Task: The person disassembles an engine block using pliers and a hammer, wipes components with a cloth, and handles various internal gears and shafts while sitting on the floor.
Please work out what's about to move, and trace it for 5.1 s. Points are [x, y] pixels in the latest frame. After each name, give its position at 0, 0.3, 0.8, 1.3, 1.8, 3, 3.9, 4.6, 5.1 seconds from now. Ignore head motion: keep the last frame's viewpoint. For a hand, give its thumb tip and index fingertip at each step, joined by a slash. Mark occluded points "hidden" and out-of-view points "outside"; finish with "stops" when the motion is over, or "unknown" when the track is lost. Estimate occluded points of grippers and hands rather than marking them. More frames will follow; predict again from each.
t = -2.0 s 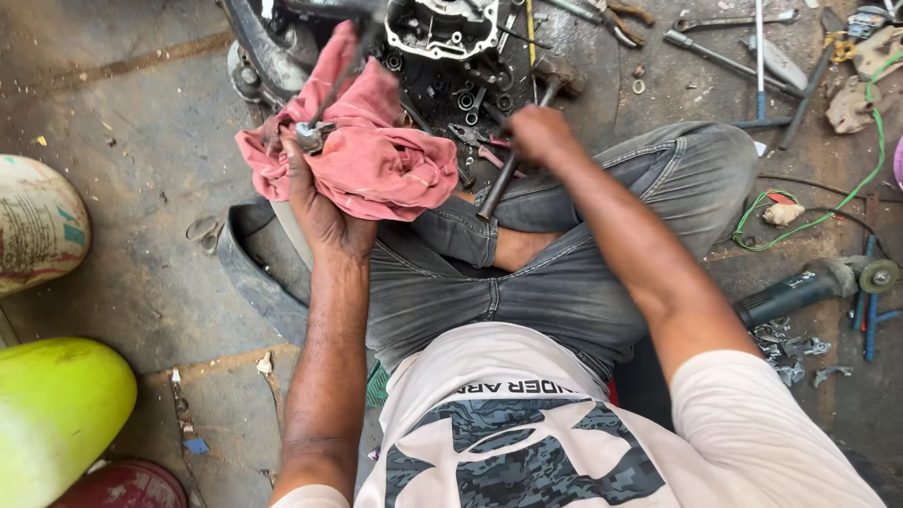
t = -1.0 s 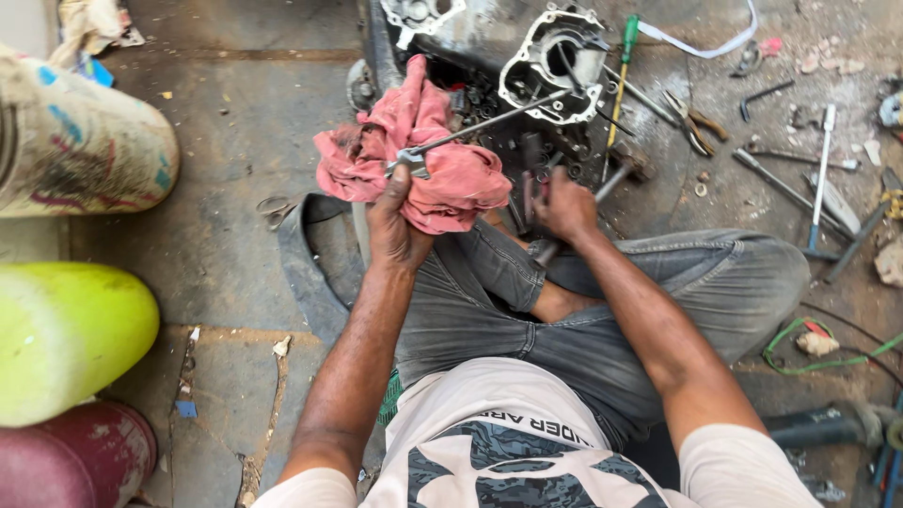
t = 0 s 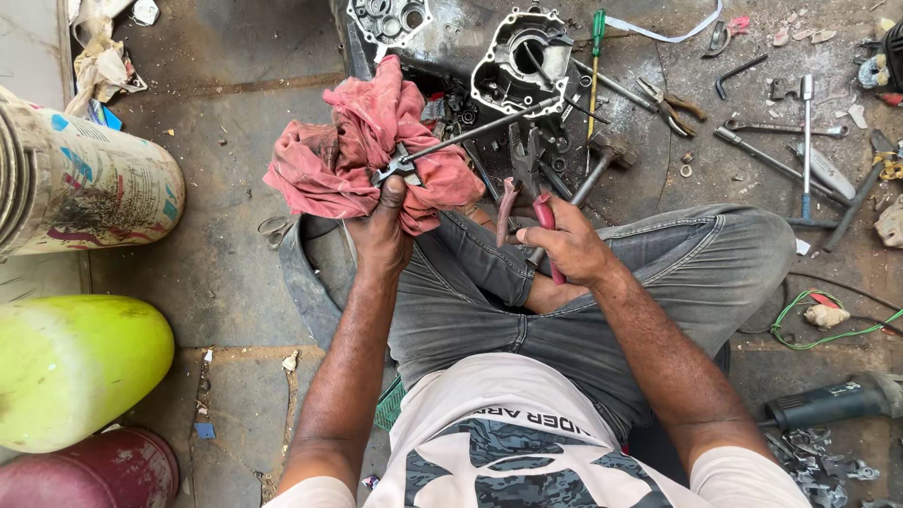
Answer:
pink cloth rag: [370, 148] [368, 148] [376, 153] [380, 159] [386, 167] [379, 182] [364, 186] [325, 203] [338, 200]
thin steel shaft with lever plate: [466, 137] [467, 140] [474, 141] [483, 144] [506, 148] [500, 148] [504, 158] [401, 134] [414, 140]
red-handled pliers: [528, 190] [528, 191] [531, 173] [542, 174] [560, 177] [573, 161] [551, 176] [515, 174] [510, 187]
left hand: [394, 184]/[377, 157] [396, 188]/[379, 164] [407, 188]/[395, 168] [407, 195]/[400, 181] [406, 186]/[403, 166] [421, 220]/[419, 201] [433, 230]/[440, 222] [360, 210]/[338, 198] [374, 201]/[359, 192]
right hand: [524, 237]/[505, 198] [524, 227]/[507, 177] [519, 219]/[515, 169] [515, 207]/[518, 180] [527, 202]/[542, 188] [550, 202]/[552, 146] [547, 207]/[546, 167] [520, 204]/[538, 188] [519, 191]/[534, 189]

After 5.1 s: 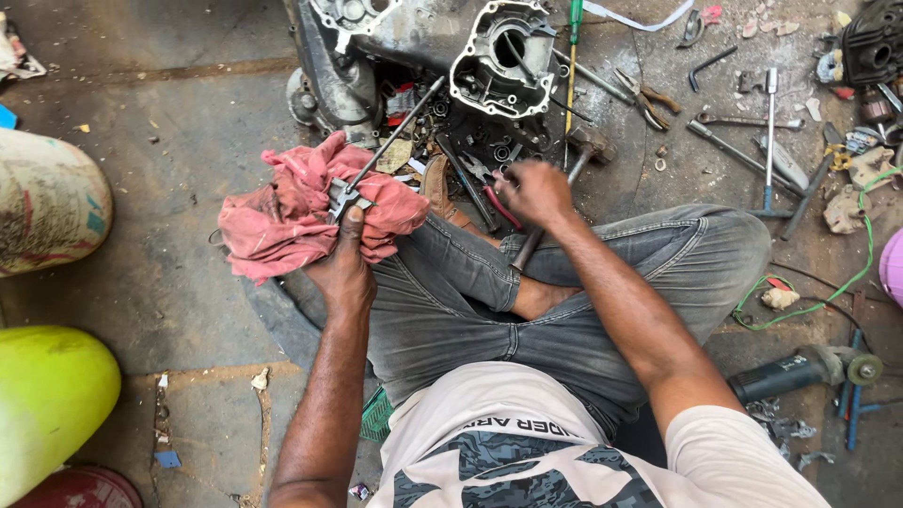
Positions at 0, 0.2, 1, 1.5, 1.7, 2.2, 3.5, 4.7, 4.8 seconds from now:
pink cloth rag: [310, 209] [311, 212] [316, 209] [315, 208] [321, 208] [341, 208] [424, 148] [431, 138] [427, 138]
thin steel shaft with lever plate: [391, 138] [392, 144] [389, 151] [388, 152] [397, 154] [420, 163] [481, 120] [505, 100] [504, 100]
aluminium crankcase half: [504, 61] [504, 61] [504, 61] [503, 61] [505, 62] [504, 62] outside stops
green and yellow screwdriver: [571, 71] [571, 71] [571, 71] [571, 71] [571, 71] [571, 71] [571, 71] [682, 119] [708, 144]
left hand: [351, 209]/[332, 197] [356, 215]/[336, 200] [351, 215]/[332, 202] [350, 212]/[332, 198] [358, 219]/[343, 204] [378, 223]/[362, 208] [457, 149]/[448, 145] [467, 133]/[451, 127] [468, 131]/[454, 130]
right hand: [497, 182]/[512, 179] [565, 123]/[579, 119] [554, 94]/[570, 98] [534, 94]/[556, 103] [533, 96]/[561, 100] [531, 106]/[547, 94] [579, 94]/[588, 81] [705, 152]/[713, 154] [748, 166]/[750, 157]

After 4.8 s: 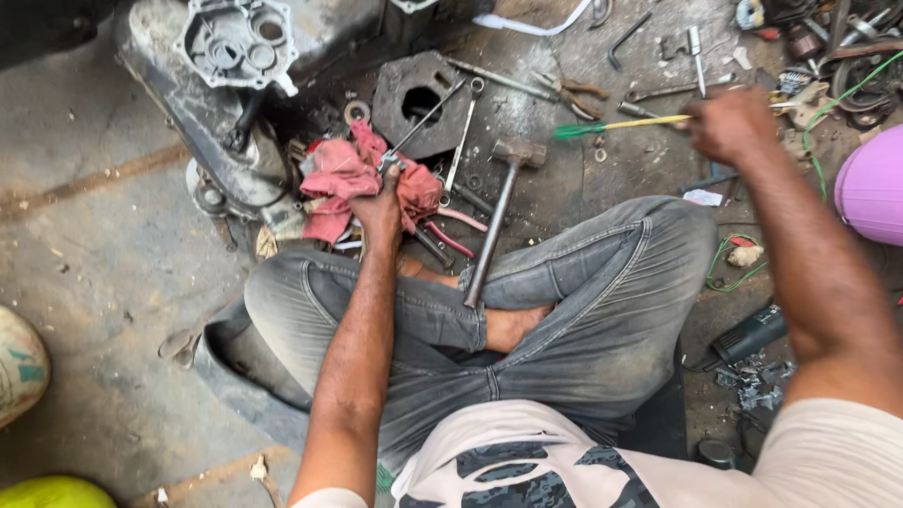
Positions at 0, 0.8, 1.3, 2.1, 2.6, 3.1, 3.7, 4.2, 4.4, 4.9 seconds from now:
pink cloth rag: [356, 181] [364, 166] [358, 166] [359, 166] [374, 169] [377, 173] [385, 176] [388, 172] [391, 175] [406, 183]
thin steel shaft with lever plate: [425, 121] [422, 133] [447, 116] [422, 136] [406, 134] [401, 137] [397, 130] [398, 133] [398, 133] [401, 144]
green and yellow screwdriver: [642, 123] [595, 150] stops
left hand: [396, 164]/[382, 164] [403, 163]/[395, 167] [391, 155]/[392, 166] [400, 165]/[388, 162] [395, 167]/[401, 162] [424, 172]/[404, 154] [400, 166]/[418, 156] [433, 171]/[383, 169] [423, 181]/[358, 168] [422, 177]/[395, 166]
right hand: [687, 130]/[687, 118] [458, 118]/[441, 110] [468, 123]/[468, 114] [433, 148]/[445, 147] [413, 151]/[423, 152] [515, 160]/[536, 157] [493, 170]/[490, 178] [497, 169]/[498, 177] [487, 170]/[518, 148] [433, 189]/[442, 176]

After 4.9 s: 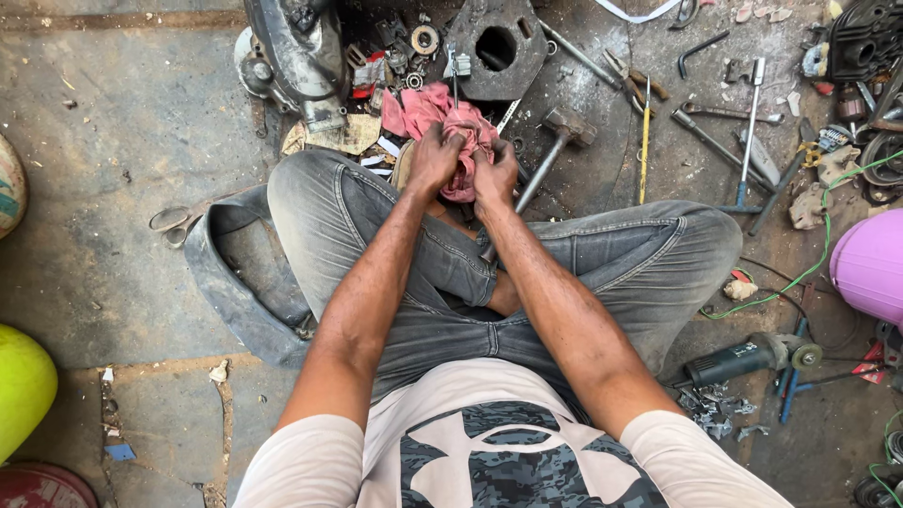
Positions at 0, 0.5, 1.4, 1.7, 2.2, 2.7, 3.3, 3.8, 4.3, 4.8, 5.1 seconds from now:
thin steel shaft with lever plate: [456, 89] [506, 120] [494, 69] [467, 57] [446, 59] [448, 55] stops
steel-handled hammer: [538, 178] [538, 178] [538, 178] [538, 178] [538, 178] [541, 182] [553, 50] [554, 20] [535, 52] [532, 65] [576, 43]
left hand: [466, 128]/[440, 112] [486, 143]/[441, 115] [457, 125]/[428, 112] [458, 129]/[437, 86] [419, 110]/[407, 80] [417, 96]/[416, 77] [418, 109]/[418, 82] [418, 105]/[418, 85] [422, 100]/[422, 84] [424, 89]/[425, 73] [420, 95]/[418, 79]
right hand: [474, 143]/[486, 133] [469, 155]/[465, 131] [473, 86]/[465, 88] [447, 64]/[443, 63] [473, 93]/[492, 73] [533, 154]/[531, 168] [551, 49]/[549, 44] [564, 45]/[562, 25] [537, 43]/[542, 64] [517, 61]/[541, 79] [581, 39]/[577, 51]

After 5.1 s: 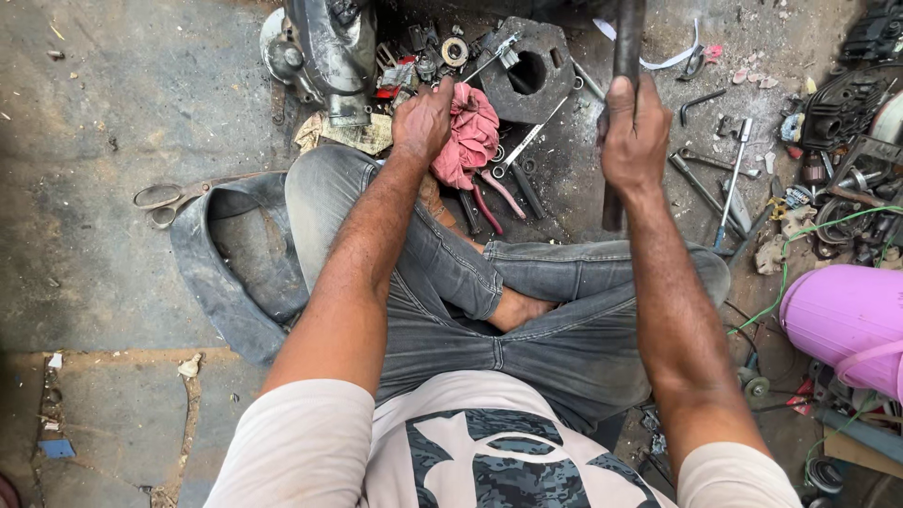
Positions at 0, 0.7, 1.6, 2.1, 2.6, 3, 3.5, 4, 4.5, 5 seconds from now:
steel-handled hammer: [624, 85] [597, 88] [569, 70] [541, 91] [579, 129] [570, 130] [565, 141] [562, 135] [531, 111] [597, 70]
left hand: [440, 103]/[441, 87] [440, 111]/[444, 86] [436, 107]/[435, 76] [429, 104]/[422, 90] [436, 109]/[439, 97] [441, 115]/[442, 77] [446, 113]/[447, 92] [438, 118]/[433, 98] [440, 112]/[442, 82] [444, 119]/[454, 85]
right hand: [622, 80]/[609, 88] [578, 99]/[580, 91] [558, 72]/[555, 98] [530, 104]/[546, 117] [576, 144]/[568, 156] [565, 143]/[556, 159] [560, 151]/[555, 171] [557, 142]/[550, 157] [526, 120]/[546, 121] [595, 103]/[577, 98]

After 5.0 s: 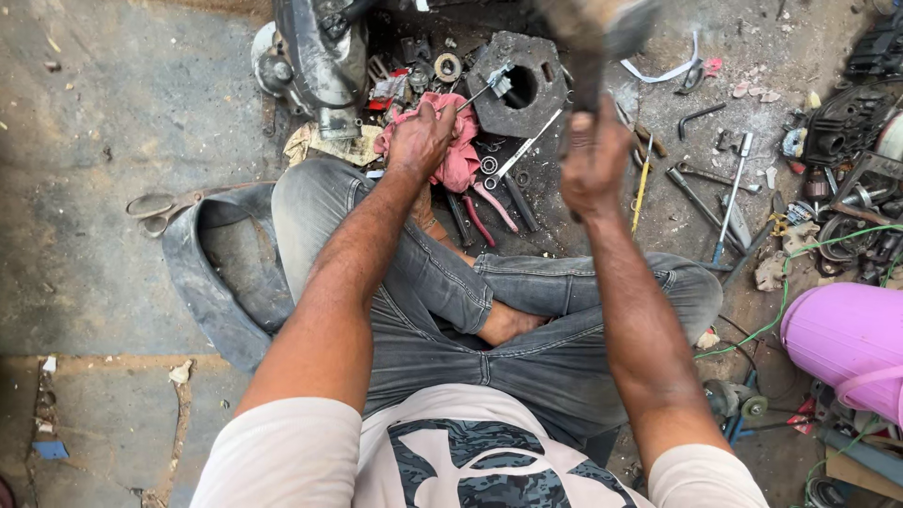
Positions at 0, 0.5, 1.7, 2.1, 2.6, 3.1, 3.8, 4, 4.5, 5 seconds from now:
pink cloth rag: [449, 144] [449, 142] [450, 143] [448, 138] [457, 148] [457, 153] [458, 152] [459, 147] [472, 132] [480, 159]
thin steel shaft with lever plate: [476, 96] [468, 92] [472, 96] [453, 77] [463, 85] [478, 101] [475, 94] [470, 91] [482, 65] [469, 82]
steel-handled hammer: [586, 92] [590, 105] [632, 69] [579, 123] [558, 150] [576, 128] [549, 117] [541, 123] [519, 202] [514, 206]
left hand: [441, 130]/[451, 96] [439, 127]/[439, 108] [444, 129]/[445, 98] [435, 123]/[430, 95] [442, 129]/[437, 112] [445, 138]/[445, 120] [446, 134]/[446, 116] [451, 133]/[445, 106] [466, 126]/[456, 83] [471, 144]/[441, 115]
right hand: [584, 123]/[569, 115] [596, 116]/[575, 131] [600, 105]/[586, 96] [577, 130]/[572, 161] [564, 158]/[548, 176] [580, 134]/[563, 148] [542, 125]/[539, 132] [536, 111]/[531, 142] [530, 155]/[512, 178] [506, 166]/[501, 183]

